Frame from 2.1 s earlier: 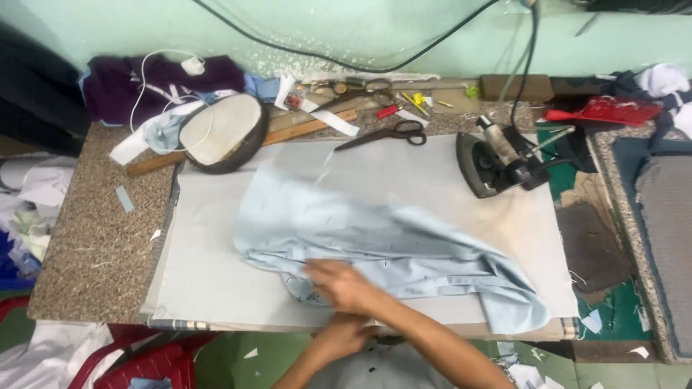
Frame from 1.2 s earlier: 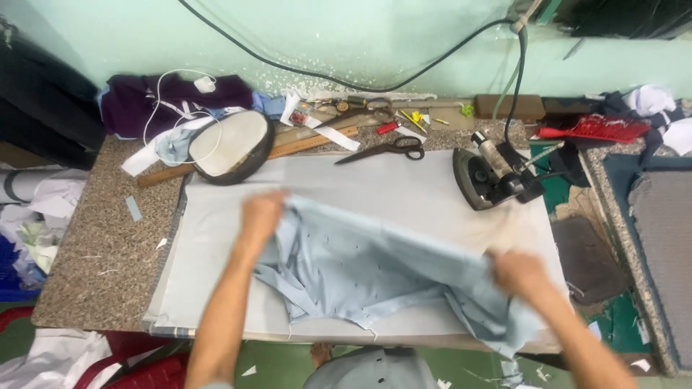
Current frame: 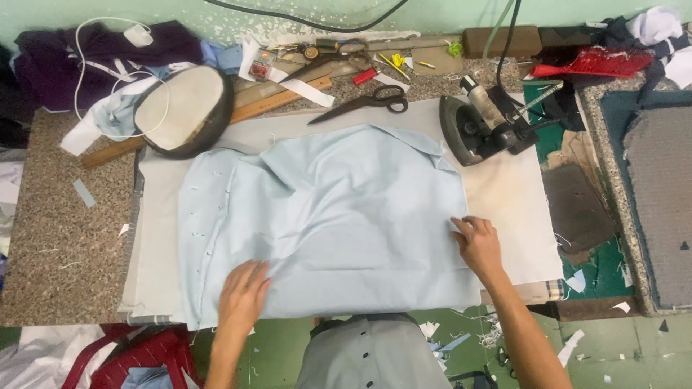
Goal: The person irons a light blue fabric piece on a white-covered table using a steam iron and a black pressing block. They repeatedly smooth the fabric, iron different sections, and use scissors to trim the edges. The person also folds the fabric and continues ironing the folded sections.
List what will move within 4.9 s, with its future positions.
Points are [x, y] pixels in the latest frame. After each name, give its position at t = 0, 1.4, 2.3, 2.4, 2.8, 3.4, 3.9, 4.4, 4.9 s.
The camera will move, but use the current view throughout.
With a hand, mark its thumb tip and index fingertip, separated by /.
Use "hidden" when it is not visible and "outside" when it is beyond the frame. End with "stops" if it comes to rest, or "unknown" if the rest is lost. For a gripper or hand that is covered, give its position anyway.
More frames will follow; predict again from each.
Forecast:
light blue fabric piece: [330, 225] [388, 265] [316, 188] [319, 206] [314, 239] [318, 249] [311, 248] [304, 249] [310, 252]
left hand: [271, 284]/[267, 266] [225, 265]/[229, 264] [181, 252]/[182, 245] [195, 268]/[197, 261] [191, 318]/[191, 302] [257, 242]/[238, 229] [273, 281]/[261, 268] [276, 284]/[262, 273] [254, 299]/[238, 311]
right hand: [451, 235]/[452, 224] [574, 244]/[557, 234] [467, 232]/[464, 233] [456, 253]/[451, 249] [458, 294]/[454, 283] [376, 248]/[383, 225] [376, 258]/[379, 244] [381, 270]/[386, 261] [382, 274]/[385, 262]

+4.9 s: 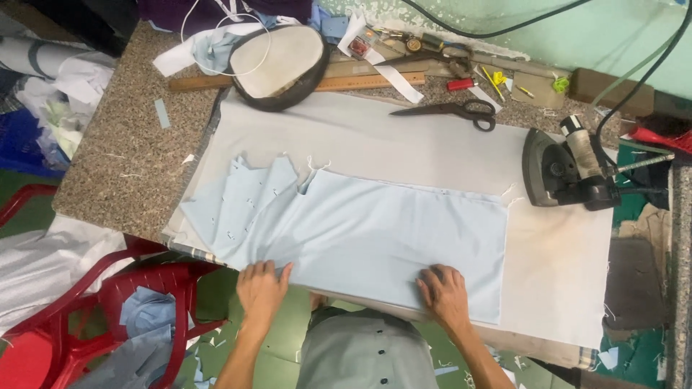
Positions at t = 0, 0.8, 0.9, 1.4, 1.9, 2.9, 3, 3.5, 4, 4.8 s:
light blue fabric piece: [357, 238] [338, 237] [342, 238] [360, 228] [361, 214] [351, 224] [360, 227] [355, 228] [365, 242] [359, 237]
left hand: [293, 264]/[274, 270] [269, 207]/[253, 198] [285, 196]/[273, 182] [322, 179]/[325, 167] [410, 220]/[407, 196] [214, 222]/[210, 223] [206, 226]/[208, 229] [317, 239]/[309, 215] [378, 232]/[372, 208] [318, 222]/[303, 212]
right hand: [419, 282]/[425, 271] [440, 251]/[447, 234] [449, 230]/[455, 209] [495, 219]/[503, 209] [438, 246]/[448, 227] [456, 300]/[447, 291] [446, 306]/[439, 300] [475, 315]/[463, 304] [428, 262]/[440, 241] [471, 215]/[485, 194]

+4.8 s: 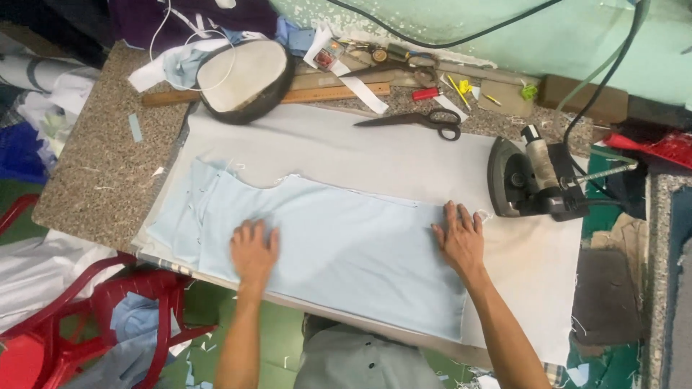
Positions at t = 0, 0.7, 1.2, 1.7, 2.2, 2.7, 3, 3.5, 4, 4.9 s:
left hand: [278, 232]/[264, 222] [294, 217]/[280, 202] [282, 225]/[265, 206] [288, 225]/[270, 206] [359, 243]/[354, 216] [286, 197]/[282, 180] [228, 186]/[211, 171] [290, 179]/[289, 180] [291, 171]/[290, 171] [280, 194]/[278, 184]
right hand: [433, 223]/[449, 202] [415, 230]/[430, 212] [421, 239]/[429, 230] [434, 227]/[452, 213] [504, 308]/[529, 303] [405, 251]/[412, 234] stops

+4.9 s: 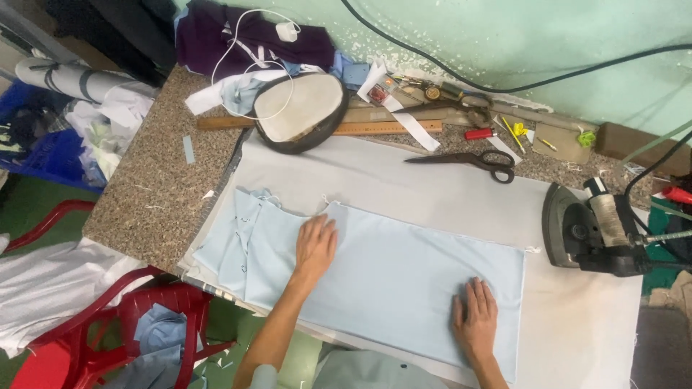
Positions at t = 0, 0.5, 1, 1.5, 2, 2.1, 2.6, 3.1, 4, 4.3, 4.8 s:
steam iron: [589, 229] [589, 229] [589, 229] [589, 229] [589, 229] [589, 229] [581, 230] [582, 334] [463, 312] [340, 285] [307, 224]
left hand: [333, 230]/[332, 219] [314, 303]/[304, 286] [314, 293]/[305, 277] [310, 271]/[298, 250] [305, 271]/[289, 244] [309, 272]/[293, 245] [467, 325]/[458, 309] [512, 295]/[515, 270] [292, 254]/[276, 236] [284, 262]/[268, 240] [280, 264]/[258, 243]
right hand: [457, 299]/[466, 285] [462, 350]/[465, 341] [497, 361]/[513, 353] [502, 348]/[519, 352] [501, 365]/[521, 360] [524, 353]/[543, 346] [593, 224]/[616, 201] [596, 355]/[634, 344] [454, 318]/[469, 300] [318, 286]/[325, 263] [282, 214]/[304, 210]

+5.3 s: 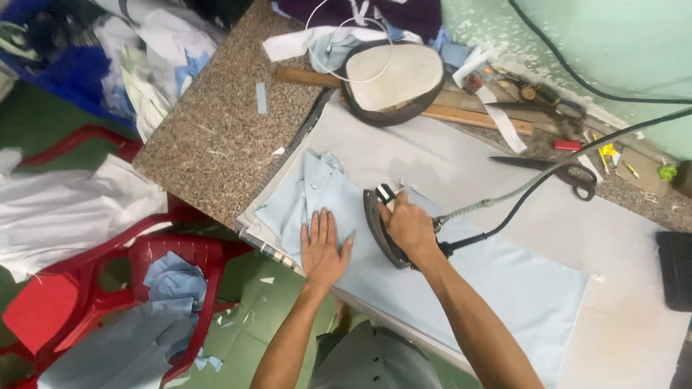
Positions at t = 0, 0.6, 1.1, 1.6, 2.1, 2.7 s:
steam iron: [389, 225] [533, 347] [574, 377] [568, 358] [572, 331] [581, 326]
black pressing block: [676, 270] [676, 270] [676, 270] [676, 270] [682, 275] [592, 239]
left hand: [352, 238]/[331, 215] [506, 337]/[501, 298] [516, 352]/[516, 315] [565, 298]/[582, 286] [675, 283]/outside [578, 258]/[609, 235]
right hand: [381, 206]/[400, 209] [558, 342]/[563, 350] [615, 382]/[616, 379] [596, 349]/[598, 366] [593, 315]/[607, 339] [619, 314]/[618, 332]

